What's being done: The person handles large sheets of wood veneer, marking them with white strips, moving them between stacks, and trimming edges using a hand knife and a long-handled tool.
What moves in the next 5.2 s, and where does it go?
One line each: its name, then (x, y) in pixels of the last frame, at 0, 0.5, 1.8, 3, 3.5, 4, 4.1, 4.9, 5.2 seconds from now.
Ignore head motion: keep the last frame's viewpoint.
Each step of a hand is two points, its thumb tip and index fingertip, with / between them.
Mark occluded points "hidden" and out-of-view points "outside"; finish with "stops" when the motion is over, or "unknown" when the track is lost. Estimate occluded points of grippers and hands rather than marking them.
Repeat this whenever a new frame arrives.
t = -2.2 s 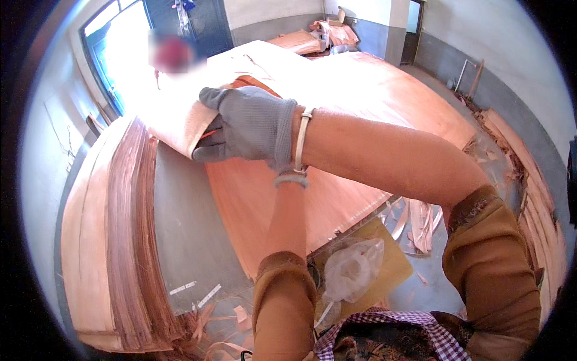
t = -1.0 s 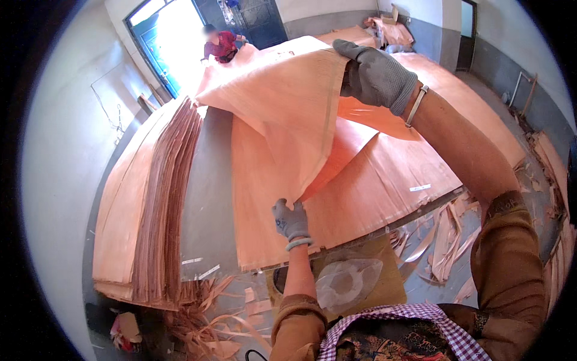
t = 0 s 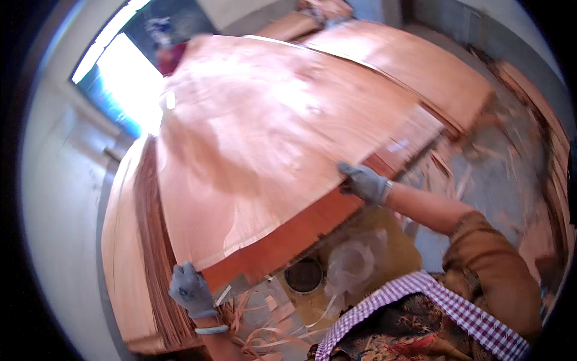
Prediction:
large wood veneer sheet: (266, 131) (289, 126) (293, 113) (293, 113) (272, 156) (267, 164) (267, 166) (276, 146) (276, 146)
white perforated tape strip: hidden (427, 201) (424, 181) hidden (403, 196) (387, 220) (387, 222) (419, 266) (466, 241)
short white tape strip: (223, 295) hidden hidden (338, 279) (303, 274) (272, 268) (272, 268) hidden hidden
left hand: (191, 273)/(191, 272) (252, 271)/(250, 270) (310, 237)/(317, 242) (284, 252)/(291, 251) (255, 261)/(256, 266) (212, 289)/(215, 290) (206, 292)/(210, 293) (418, 248)/(418, 224) (469, 216)/(470, 203)
right hand: (340, 162)/(333, 172) (409, 158)/(404, 160) (421, 130)/(418, 131) (431, 119)/(428, 123) (398, 154)/(393, 149) (395, 216)/(392, 204) (400, 224)/(396, 213) (440, 248)/(431, 230) (481, 232)/(480, 220)

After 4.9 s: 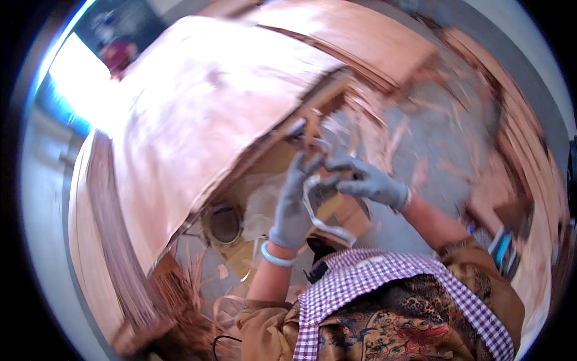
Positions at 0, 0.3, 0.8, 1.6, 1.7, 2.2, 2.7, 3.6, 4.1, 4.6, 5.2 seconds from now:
white perforated tape strip: (314, 212) (391, 189) (425, 191) (464, 278) (466, 289) (476, 302) (477, 316) (460, 340) (456, 342) (456, 338) (431, 353)
left hand: (298, 183)/(307, 159) (385, 155)/(392, 145) (429, 167)/(433, 160) (473, 256)/(472, 263) (475, 261)/(473, 268) (485, 288)/(478, 300) (491, 304)/(488, 310) (475, 325)/(469, 326) (471, 332)/(469, 332) (470, 330)/(473, 327) (446, 352)/(450, 352)
right hand: (343, 191)/(333, 169) (410, 179)/(411, 168) (421, 212)/(416, 208) (458, 294)/(455, 289) (461, 298)/(460, 292) (473, 315)/(477, 305) (475, 326)/(476, 318) (454, 351)/(456, 344) (451, 352)/(452, 345) (446, 347)/(446, 345) (422, 357)/(420, 355)

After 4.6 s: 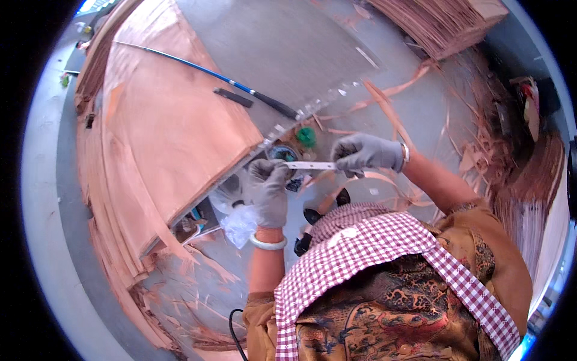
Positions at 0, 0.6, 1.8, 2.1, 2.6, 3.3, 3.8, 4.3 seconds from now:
white perforated tape strip: (311, 165) (338, 123) (328, 106) stops
long blue rod with black handle: (221, 78) (221, 78) (186, 88) (134, 184) (138, 175) (141, 184) (133, 174) (182, 229)
black hand knife: (234, 97) (234, 97) (234, 97) (234, 97) (231, 100) (232, 137) (164, 168) (126, 237)
large wood veneer sheet: (176, 131) (176, 131) (176, 131) (176, 131) (176, 131) (176, 131) (176, 131) (149, 123)
left hand: (282, 168)/(273, 168) (313, 110)/(307, 108) (213, 275)/(219, 271) (187, 222)/(197, 215) (198, 226)/(203, 222) (199, 220)/(203, 218) (216, 229)/(217, 231) (217, 232)/(214, 230)
right hand: (338, 166)/(336, 167) (359, 134)/(358, 134) (282, 128)/(285, 112) (216, 205)/(220, 197) (246, 105)/(249, 99) (247, 148)/(256, 142) (183, 166)/(191, 164) (139, 230)/(140, 225)

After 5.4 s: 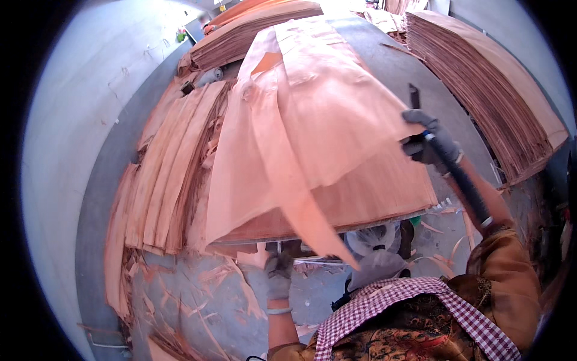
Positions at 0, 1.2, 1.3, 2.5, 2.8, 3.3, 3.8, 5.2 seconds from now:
white perforated tape strip: (478, 191) (478, 191) (478, 191) (478, 191) (478, 191) (471, 195) (481, 210) (527, 117)
long blue rod with black handle: (455, 171) (497, 188) (498, 199) (447, 136) (371, 147) (276, 152) (260, 139) (260, 139)
black hand knife: (415, 99) (498, 161) (496, 172) (495, 185) (460, 191) (477, 195) hidden (529, 109)
large wood veneer sheet: (311, 122) (393, 117) (377, 121) (386, 116) (315, 134) stops
long narrow veneer strip: (279, 167) (279, 167) (279, 167) (279, 167) (279, 167) (279, 167) (279, 167) (412, 111)
left hand: (268, 261)/(277, 255) (350, 192)/(350, 193) (350, 191)/(350, 192) (409, 178)/(417, 179) (442, 190)/(444, 195) (367, 208)/(363, 206) (471, 218)/(471, 221) (460, 143)/(452, 139)
right hand: (408, 114)/(411, 128) (495, 170)/(494, 173) (496, 184)/(495, 186) (488, 193)/(489, 197) (464, 199)/(457, 199) (473, 203)/(468, 202) (478, 222)/(475, 222) (527, 116)/(525, 114)

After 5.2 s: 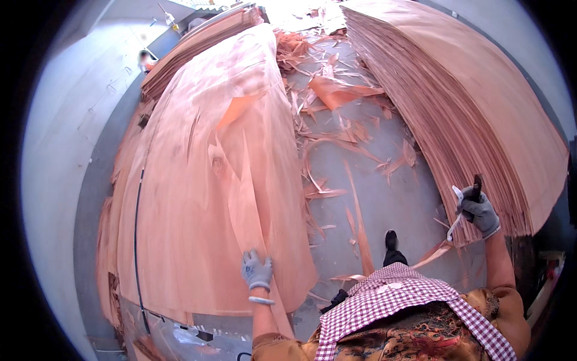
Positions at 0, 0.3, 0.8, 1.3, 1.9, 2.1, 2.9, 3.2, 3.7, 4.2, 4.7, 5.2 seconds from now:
black hand knife: (475, 190) (419, 180) (352, 139) (299, 72) (267, 70) (273, 70) (256, 79) (236, 118) (230, 75) (215, 54) (216, 108) (217, 107)
large wood veneer sheet: (212, 185) (212, 185) (212, 185) (212, 185) (217, 134) (218, 138) (215, 160) (225, 166) stops
long narrow veneer strip: (236, 199) (229, 172) (197, 130) (200, 121) (194, 105) (194, 105) (194, 105) (187, 114) (191, 104) (196, 93) (199, 115) (198, 116)
left hand: (268, 260)/(254, 255) (256, 264)/(252, 265) (195, 237)/(195, 243) (216, 172)/(199, 175) (277, 149)/(251, 153) (283, 149)/(257, 154) (255, 139)/(242, 151) (232, 155)/(230, 165) (210, 226)/(202, 230) (202, 171)/(195, 177) (217, 196)/(224, 198) (190, 193)/(192, 194)
right hand: (466, 203)/(462, 195) (425, 189)/(416, 189) (363, 142)/(360, 139) (300, 77)/(304, 81) (264, 76)/(266, 78) (271, 76)/(272, 78) (261, 81)/(259, 85) (241, 113)/(237, 116) (233, 71)/(232, 72) (218, 50)/(216, 52) (222, 103)/(213, 108) (220, 104)/(215, 106)

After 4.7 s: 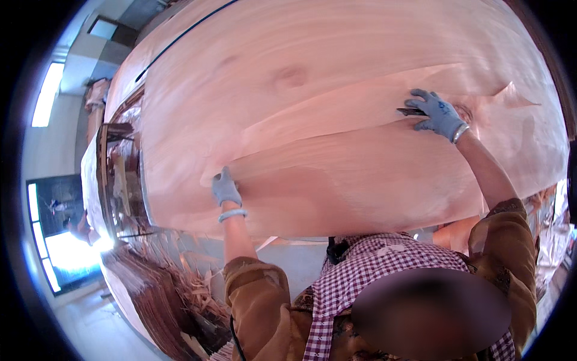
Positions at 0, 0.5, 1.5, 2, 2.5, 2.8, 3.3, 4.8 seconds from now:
black hand knife: (410, 112) (414, 114) (424, 120) (404, 110) (267, 121) (263, 125) (321, 128) (292, 105)
long narrow veneer strip: (338, 113) (334, 111) (308, 111) (304, 120) (327, 113) (324, 112) (340, 107) (318, 118)
left hand: (225, 165)/(228, 172) (214, 129)/(213, 134) (225, 123)/(220, 125) (244, 139)/(230, 130) (255, 138)/(239, 130) (256, 138)/(238, 130) (258, 137)/(241, 125) (312, 133)/(308, 116)
right hand: (420, 127)/(411, 105) (420, 119)/(417, 108) (431, 121)/(432, 119) (415, 121)/(417, 116) (277, 125)/(287, 122) (281, 129)/(282, 122) (340, 134)/(339, 131) (306, 103)/(308, 98)

